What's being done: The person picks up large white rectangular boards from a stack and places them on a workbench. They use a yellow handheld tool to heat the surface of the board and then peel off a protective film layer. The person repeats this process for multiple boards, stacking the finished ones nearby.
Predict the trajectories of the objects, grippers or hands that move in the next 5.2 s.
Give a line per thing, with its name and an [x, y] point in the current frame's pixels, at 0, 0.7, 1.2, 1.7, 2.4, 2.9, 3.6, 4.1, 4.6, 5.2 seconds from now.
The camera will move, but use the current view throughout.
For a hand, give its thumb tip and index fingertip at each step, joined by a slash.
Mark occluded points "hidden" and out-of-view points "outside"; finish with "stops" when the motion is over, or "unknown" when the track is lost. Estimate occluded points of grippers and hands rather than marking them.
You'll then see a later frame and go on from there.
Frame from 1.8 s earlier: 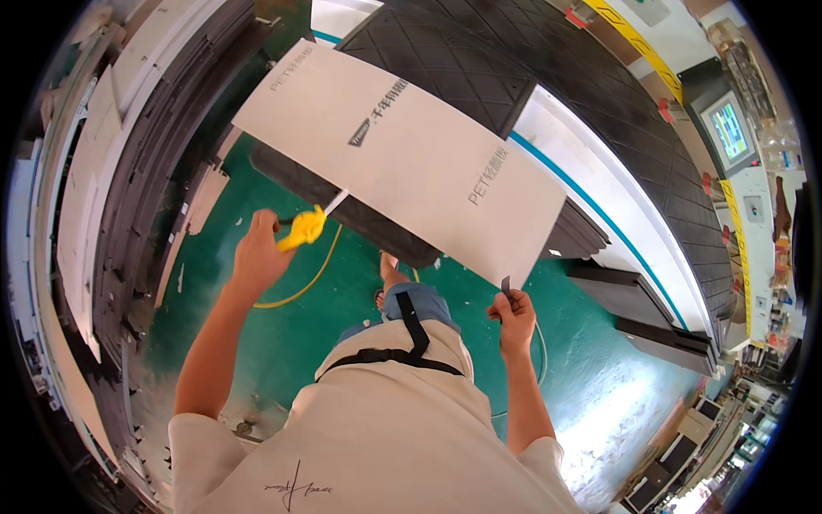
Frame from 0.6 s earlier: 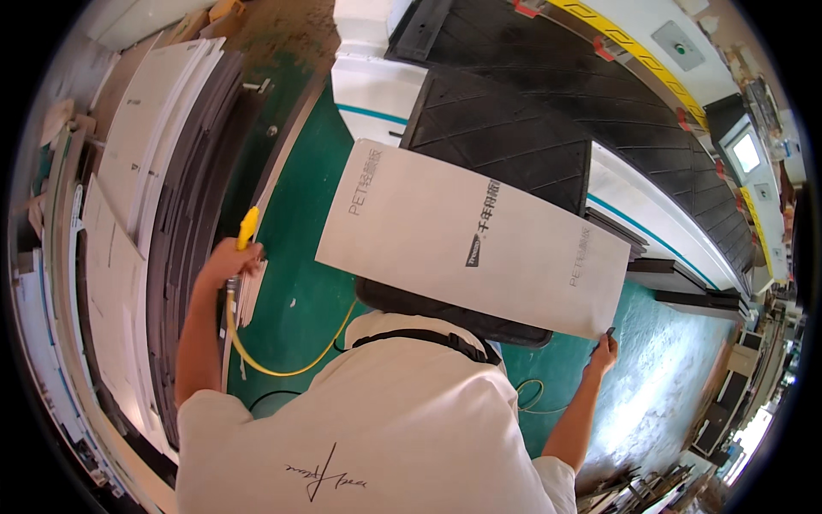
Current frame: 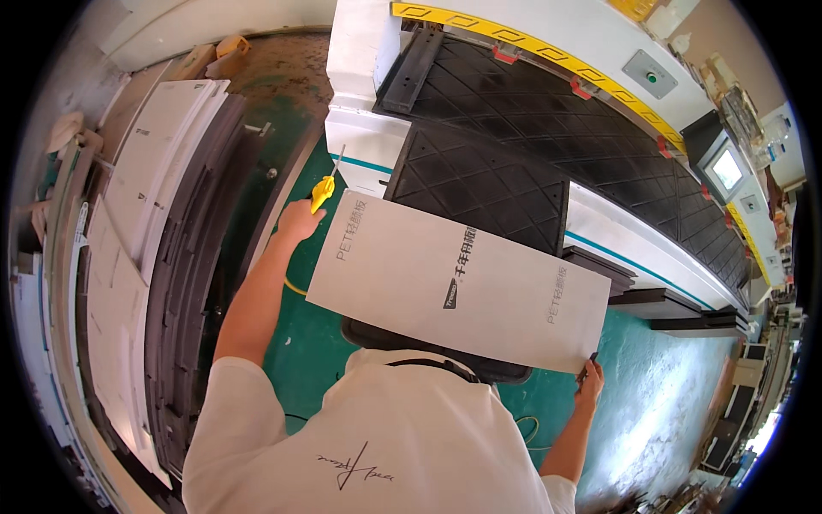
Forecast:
white board with small label sticker: [462, 280] [462, 280] [463, 287] [463, 313] [473, 285] [454, 290] [455, 267] [468, 268] [468, 268] [474, 272]
yellow air blow gun with hose: [321, 193] [281, 274] [268, 268] [256, 241] [314, 206] [283, 253] [308, 278] [271, 298] [261, 327] [305, 269]
small metal scraper blade: [593, 357] [597, 357] [593, 356] [629, 382] [604, 296] [611, 260] [476, 210] [374, 182] [392, 195] [414, 212]
left hand: [318, 214]/[310, 212] [289, 285]/[269, 288] [280, 285]/[272, 294] [275, 255]/[279, 255] [328, 216]/[318, 225] [305, 267]/[303, 273] [325, 286]/[326, 295] [281, 304]/[281, 313] [271, 336]/[272, 341] [319, 284]/[315, 281]
right hand: [590, 360]/[588, 358] [593, 359]/[589, 359] [591, 357]/[588, 357] [627, 386]/[624, 381] [613, 278]/[611, 277] [610, 263]/[613, 261] [474, 213]/[475, 210] [369, 189]/[372, 184] [342, 270]/[336, 265] [422, 222]/[423, 219]

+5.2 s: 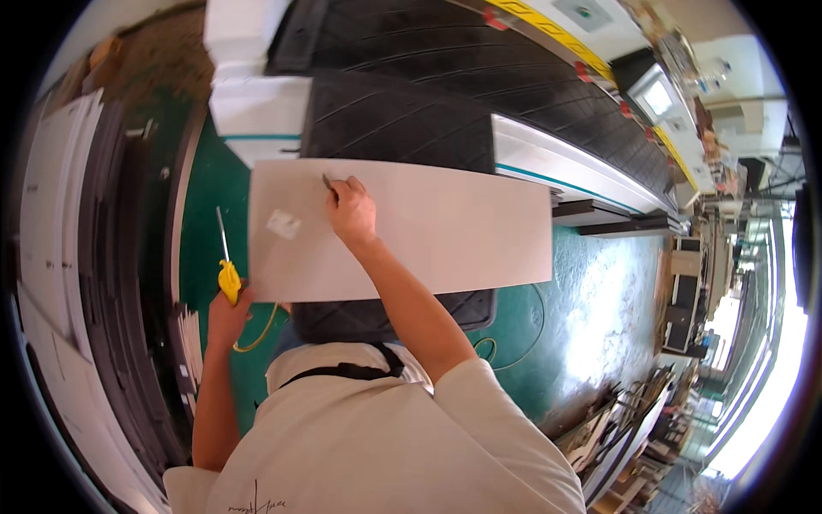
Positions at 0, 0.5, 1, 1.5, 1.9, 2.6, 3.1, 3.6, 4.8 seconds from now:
white board with small label sticker: [405, 229] [409, 234] [413, 242] [413, 243] [409, 236] [407, 229] [398, 218] stops
yellow air blow gun with hose: [229, 279] [230, 281] [220, 282] [219, 279] [216, 276] [224, 269] [224, 294] [170, 359] [320, 273]
small metal scraper blade: [327, 182] [549, 181] [537, 187] [538, 243] [527, 287] [547, 273] [404, 280] [235, 304] [642, 78]
left hand: [249, 291]/[243, 288] [256, 286]/[238, 291] [248, 290]/[234, 303] [251, 285]/[233, 301] [249, 282]/[233, 298] [253, 277]/[244, 288] [241, 309]/[232, 311] [180, 371]/[174, 366] [331, 302]/[302, 325]
right hand: [339, 192]/[339, 187] [549, 186]/[547, 185] [547, 192]/[543, 188] [551, 250]/[546, 245] [531, 298]/[530, 292] [549, 279]/[548, 277] [408, 287]/[409, 287] [242, 314]/[244, 308] [639, 82]/[638, 80]

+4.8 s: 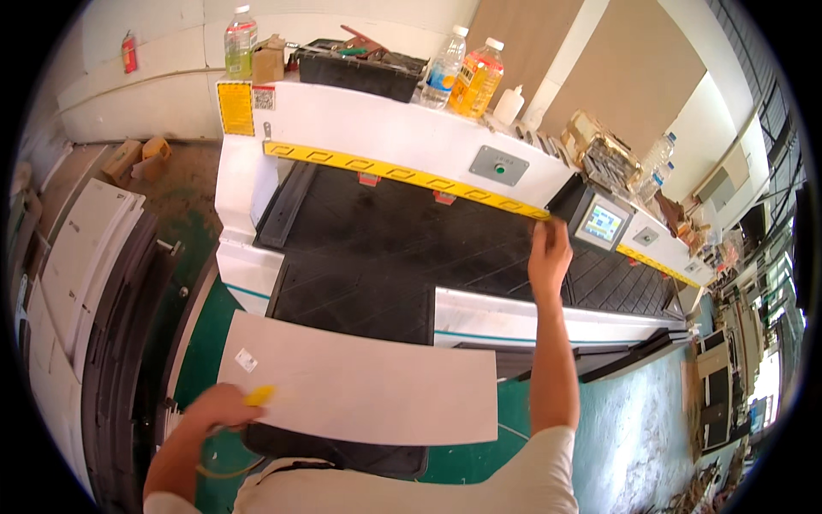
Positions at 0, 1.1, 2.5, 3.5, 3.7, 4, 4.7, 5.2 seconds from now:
white board with small label sticker: [360, 383] [360, 383] [366, 381] [323, 372] [318, 389] [309, 406] [332, 482] [427, 506]
yellow air blow gun with hose: [258, 397] [278, 372] [406, 482] [503, 432] [509, 421] [493, 420] outside outside
left hand: [261, 418]/[238, 427] [270, 374]/[281, 377] [252, 399]/[266, 386] [196, 352]/[184, 335] [158, 354]/[146, 332] [178, 384]/[172, 361] [236, 419]/[241, 402] [459, 506]/[475, 494]
right hand: [540, 226]/[542, 224] [280, 387]/[279, 369] [407, 493]/[396, 494] [495, 427]/[501, 413] [516, 412]/[506, 395] [503, 402]/[484, 406] outside outside

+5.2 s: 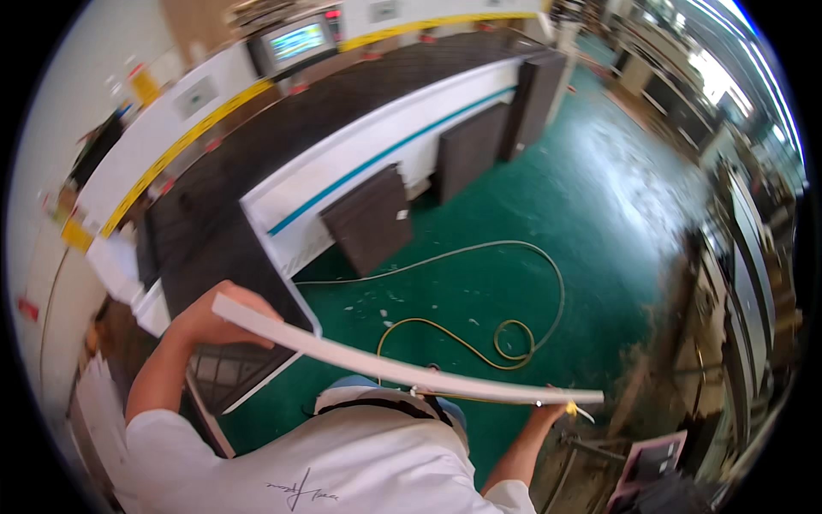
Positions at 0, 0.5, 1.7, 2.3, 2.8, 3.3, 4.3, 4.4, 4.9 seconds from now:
white board with small label sticker: [398, 370] [524, 276] [665, 152] [648, 98] [634, 69] [626, 57] [604, 35] [600, 34] [590, 34]
yellow air blow gun with hose: [572, 409] [564, 387] [646, 228] [643, 140] [636, 102] [635, 87] [612, 51] [608, 49] [592, 50]
left hand: [271, 338]/[281, 319] [447, 244]/[454, 223] [664, 130]/[663, 128] [642, 109]/[641, 109] [631, 84]/[631, 84] [624, 69]/[624, 70] [601, 45]/[602, 44] [600, 43]/[599, 43] [592, 43]/[590, 43]
right hand: [566, 394]/[560, 389] [565, 370]/[558, 361] [643, 216]/[633, 212] [640, 136]/[631, 134] [633, 99]/[628, 101] [631, 84]/[625, 87] [608, 51]/[607, 53] [604, 50]/[603, 51] [589, 50]/[588, 52]

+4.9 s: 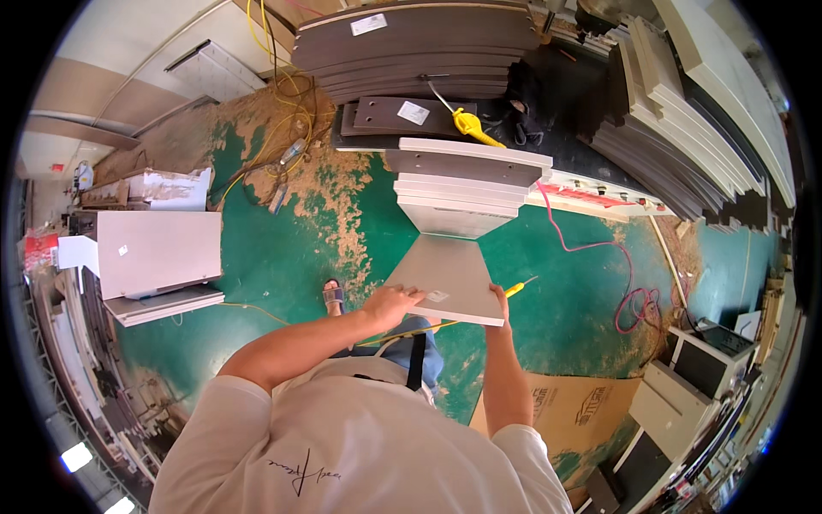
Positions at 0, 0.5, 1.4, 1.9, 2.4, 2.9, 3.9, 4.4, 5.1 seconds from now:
white board with small label sticker: [443, 279] [459, 251] [346, 309] hidden hidden hidden hidden hidden hidden
yellow air blow gun with hose: [514, 289] [514, 267] [286, 337] [210, 371] [151, 351] [129, 349] [104, 346] [87, 333] [74, 301]
left hand: [402, 307]/[422, 293] [419, 282]/[431, 267] [273, 380]/[273, 370] [222, 399]/[227, 394] [240, 429]/[244, 428] [171, 408]/[173, 406] [136, 379]/[137, 378] [120, 362]/[122, 361] [96, 328]/[97, 328]
right hand: [492, 283]/[479, 281] [494, 263]/[481, 263] [294, 354]/[289, 348] [217, 384]/[223, 383] [159, 364]/[164, 360] [131, 377]/[133, 374] [103, 347]/[105, 346] [86, 333]/[90, 336] [73, 301]/[76, 303]

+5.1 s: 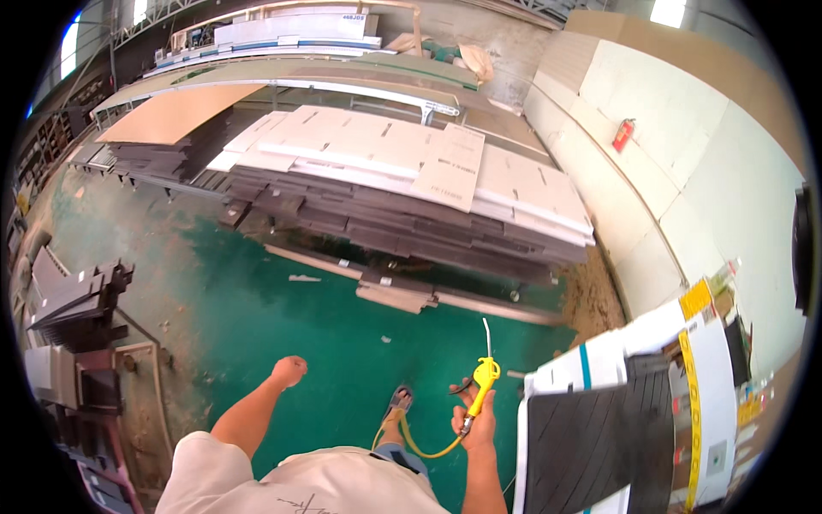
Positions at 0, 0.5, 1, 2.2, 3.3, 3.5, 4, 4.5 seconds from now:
yellow air blow gun with hose: [484, 378] [492, 237] [503, 248] [429, 382] outside outside hidden outside
white board with printed logos: [450, 167] [450, 167] [446, 160] [469, 284] [553, 419] [571, 435] [615, 494] [541, 377]
left hand: [303, 372]/[305, 373] [400, 272]/[399, 276] [436, 217]/[436, 223] [395, 177]/[385, 193] [531, 396]/[551, 383] [552, 465]/[572, 451] outside [469, 416]/[492, 396]
right hand: [496, 392]/[465, 384] [489, 246]/[481, 257] [492, 250]/[491, 249] [429, 359]/[426, 359] outside outside unknown

